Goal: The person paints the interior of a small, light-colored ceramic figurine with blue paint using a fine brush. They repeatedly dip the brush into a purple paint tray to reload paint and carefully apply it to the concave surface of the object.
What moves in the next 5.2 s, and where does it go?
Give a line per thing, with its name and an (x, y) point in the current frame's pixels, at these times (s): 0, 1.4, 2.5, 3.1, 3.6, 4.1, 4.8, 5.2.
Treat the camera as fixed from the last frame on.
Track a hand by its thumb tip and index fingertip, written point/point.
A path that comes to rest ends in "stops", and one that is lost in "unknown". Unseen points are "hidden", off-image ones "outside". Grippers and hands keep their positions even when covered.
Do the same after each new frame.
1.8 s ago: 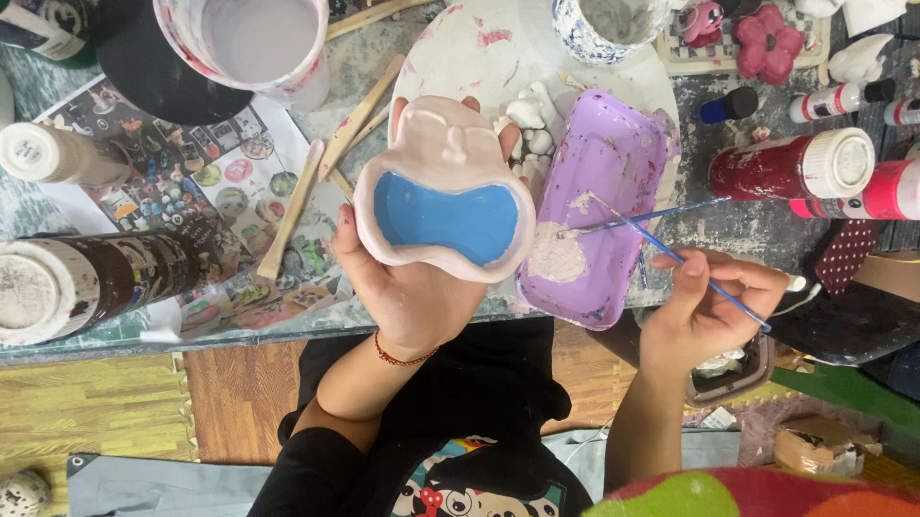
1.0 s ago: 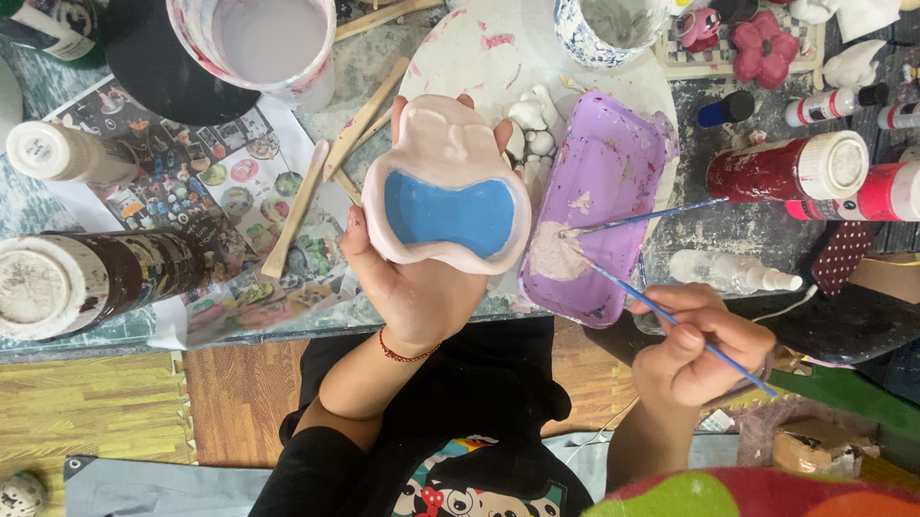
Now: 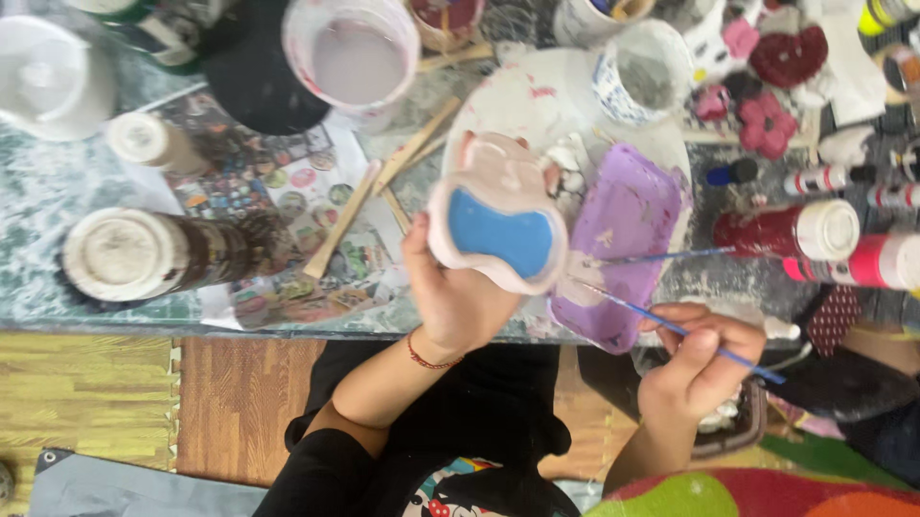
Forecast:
pale pink ceramic face figurine with blue interior: (499, 215) (559, 257) (564, 261) (564, 260) (564, 261) (570, 264) (579, 266) (553, 256)
fine blue-handled paintbrush: (678, 330) (625, 324) (633, 322) (627, 329) (630, 343) (641, 343) (658, 346) (753, 347)
left hand: (416, 208)/(471, 131) (487, 206)/(569, 157) (494, 203)/(581, 164) (497, 203)/(581, 165) (498, 207)/(580, 167) (493, 199)/(593, 174) (498, 195)/(605, 181) (476, 189)/(593, 168)
right hand: (703, 331)/(702, 330) (639, 325)/(621, 316) (644, 321)/(618, 309) (606, 324)/(600, 319) (597, 351)/(608, 335) (631, 329)/(616, 319) (690, 369)/(736, 352) (813, 418)/(796, 358)

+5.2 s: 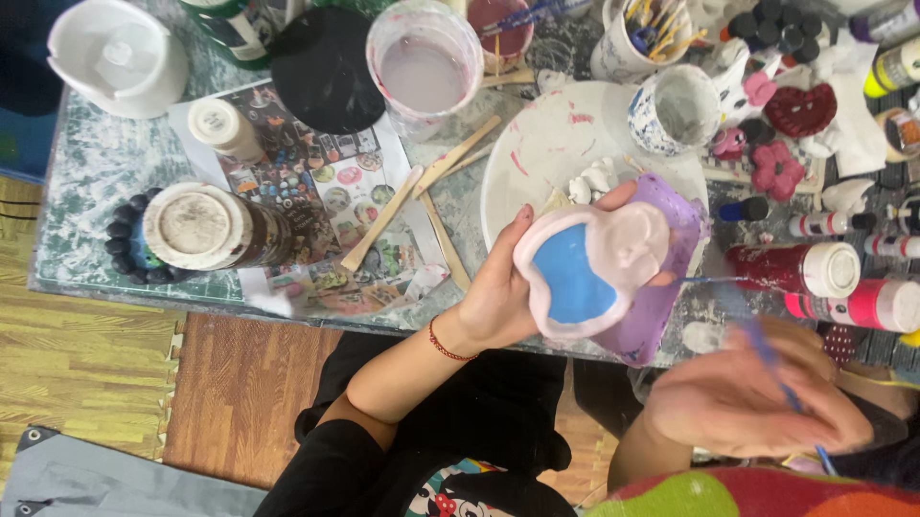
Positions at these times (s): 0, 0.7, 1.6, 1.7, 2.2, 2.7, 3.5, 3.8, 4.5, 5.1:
pale pink ceramic face figurine with blue interior: (591, 267) (568, 246) (572, 245) (573, 245) (573, 245) (562, 246) (546, 224) (545, 223) (547, 230) (551, 230)
fine blue-handled paintbrush: (772, 366) (685, 294) (668, 293) (670, 296) (664, 292) (687, 301) (698, 243) (694, 244) (769, 302) (747, 374)
left hand: (527, 198)/(632, 191) (510, 234)/(600, 177) (513, 236)/(602, 178) (514, 234)/(600, 182) (514, 233)/(597, 183) (503, 228)/(592, 170) (482, 208)/(558, 143) (484, 207)/(558, 143) (452, 183)/(563, 136) (479, 184)/(568, 141)
right hand: (828, 434)/(812, 379) (566, 281)/(569, 275) (559, 287)/(559, 281) (571, 285)/(564, 279) (566, 280)/(562, 276) (618, 320)/(622, 308) (660, 267)/(653, 259) (659, 266)/(650, 256) (764, 385)/(765, 308) (781, 393)/(775, 384)

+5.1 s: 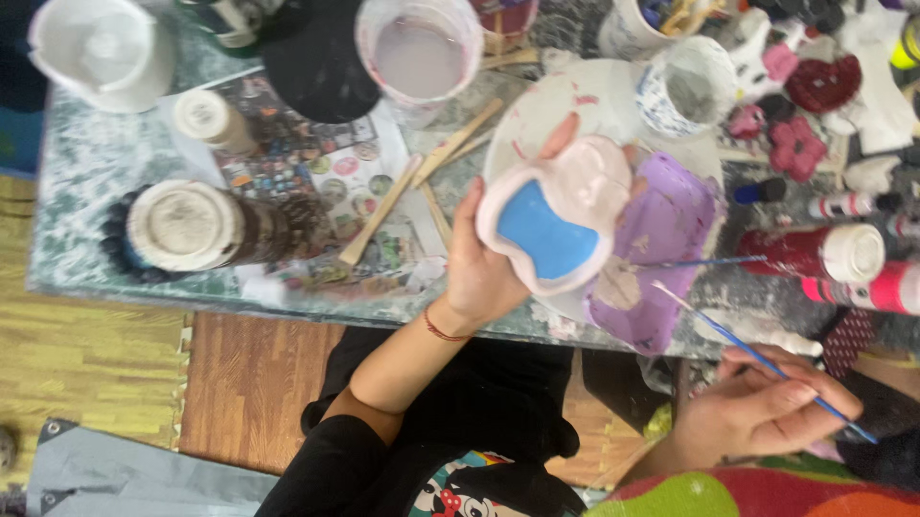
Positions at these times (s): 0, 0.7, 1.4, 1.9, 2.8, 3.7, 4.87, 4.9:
pale pink ceramic face figurine with blue interior: (556, 214) (553, 205) (550, 202) (569, 215) (570, 229) stops
fine blue-handled paintbrush: (765, 362) (709, 369) (697, 352) (655, 344) (602, 333) (606, 337) (607, 336) (624, 338)
left hand: (479, 167)/(574, 119) (477, 170)/(559, 110) (477, 168)/(545, 109) (486, 170)/(582, 122) (493, 182)/(607, 136) (498, 184)/(604, 138) stops
right hand: (801, 382)/(794, 372) (714, 373)/(724, 360) (704, 361)/(713, 349) (700, 402)/(715, 372) (612, 373)/(632, 349) (629, 373)/(645, 349) (633, 372)/(657, 351) (638, 371)/(662, 352)

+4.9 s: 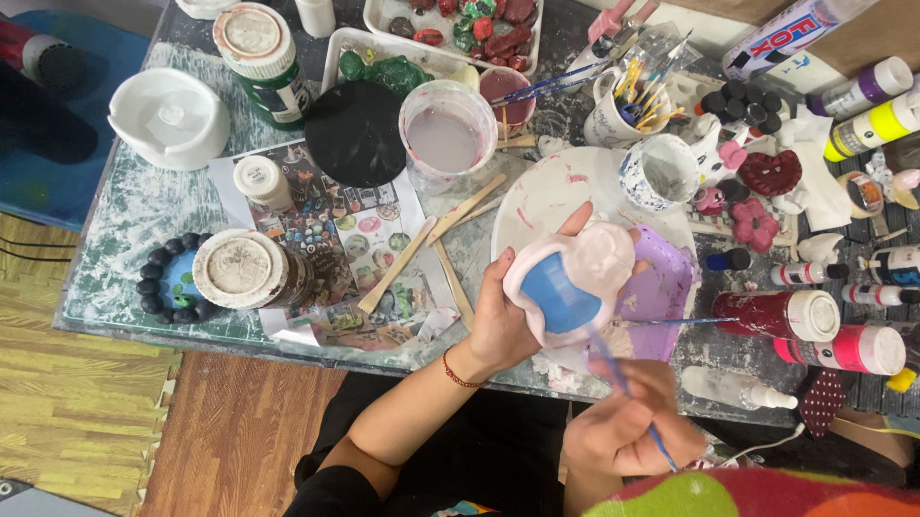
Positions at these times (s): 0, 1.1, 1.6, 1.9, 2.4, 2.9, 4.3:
fine blue-handled paintbrush: (620, 376) (605, 381) (600, 387) (606, 389) (608, 392) (614, 387) (616, 398)
right hand: (634, 405)/(653, 389) (632, 411)/(645, 392) (636, 418)/(645, 396) (642, 418)/(651, 400) (637, 415)/(650, 394) (653, 428)/(664, 406) (670, 441)/(647, 418)

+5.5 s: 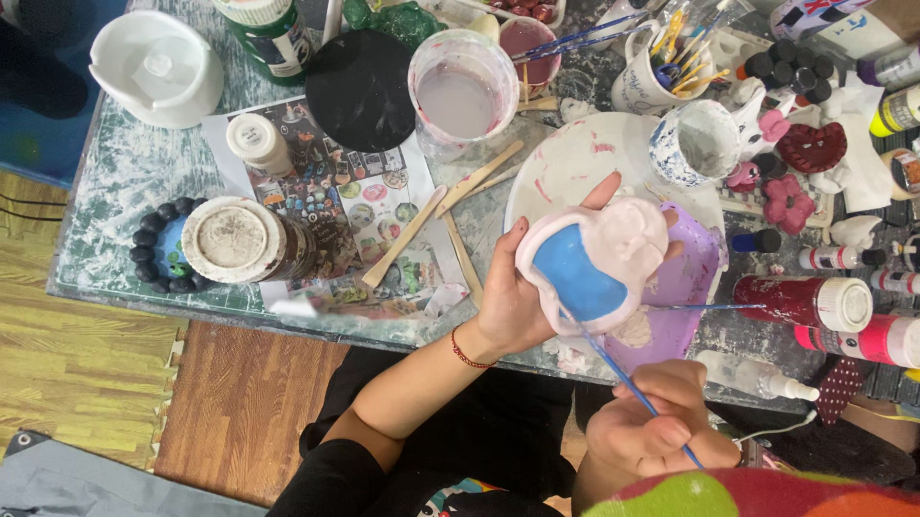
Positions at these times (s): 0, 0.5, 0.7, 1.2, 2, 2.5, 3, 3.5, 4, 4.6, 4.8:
pale pink ceramic face figurine with blue interior: (592, 264) (592, 262) (592, 263) (592, 263) (571, 247) (566, 244) (565, 243) (565, 243) (574, 262) stops
fine blue-handled paintbrush: (632, 388) (638, 381) (625, 385) (622, 381) (615, 402) (617, 401) (621, 395) (628, 403) (646, 415) (664, 415) (688, 414)
left hand: (522, 210)/(618, 177) (524, 210)/(617, 178) (525, 207)/(619, 177) (522, 208)/(620, 179) (505, 209)/(565, 160) (502, 213)/(553, 162) (499, 211)/(553, 159) (497, 203)/(562, 154) (484, 207)/(588, 160) (476, 204)/(579, 163) (484, 205)/(580, 162)
right hand: (683, 433)/(667, 403) (682, 437)/(679, 407) (664, 418)/(662, 398) (658, 426)/(660, 405) (643, 437)/(636, 422) (650, 441)/(643, 425) (665, 451)/(658, 435) (679, 457)/(667, 435) (713, 476)/(697, 441) (733, 451)/(723, 431) (760, 477)/(738, 443)

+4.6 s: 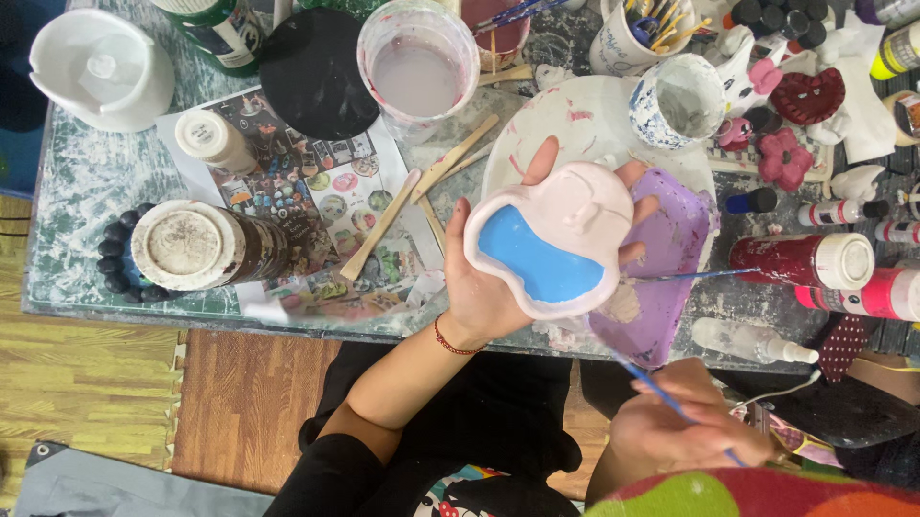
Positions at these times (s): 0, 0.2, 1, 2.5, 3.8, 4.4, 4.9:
fine blue-handled paintbrush: (661, 392) (686, 390) (723, 384) (722, 347) (611, 396) (607, 396) (619, 399)
left hand: (446, 188)/(553, 135) (455, 188)/(554, 135) (453, 207)/(545, 131) (457, 202)/(540, 129) unknown
right hand: (732, 426)/(722, 405) (761, 451)/(739, 417) (769, 405)/(744, 388) (755, 352)/(727, 344) (634, 432)/(662, 407) (624, 432)/(654, 405) (633, 418)/(647, 400)

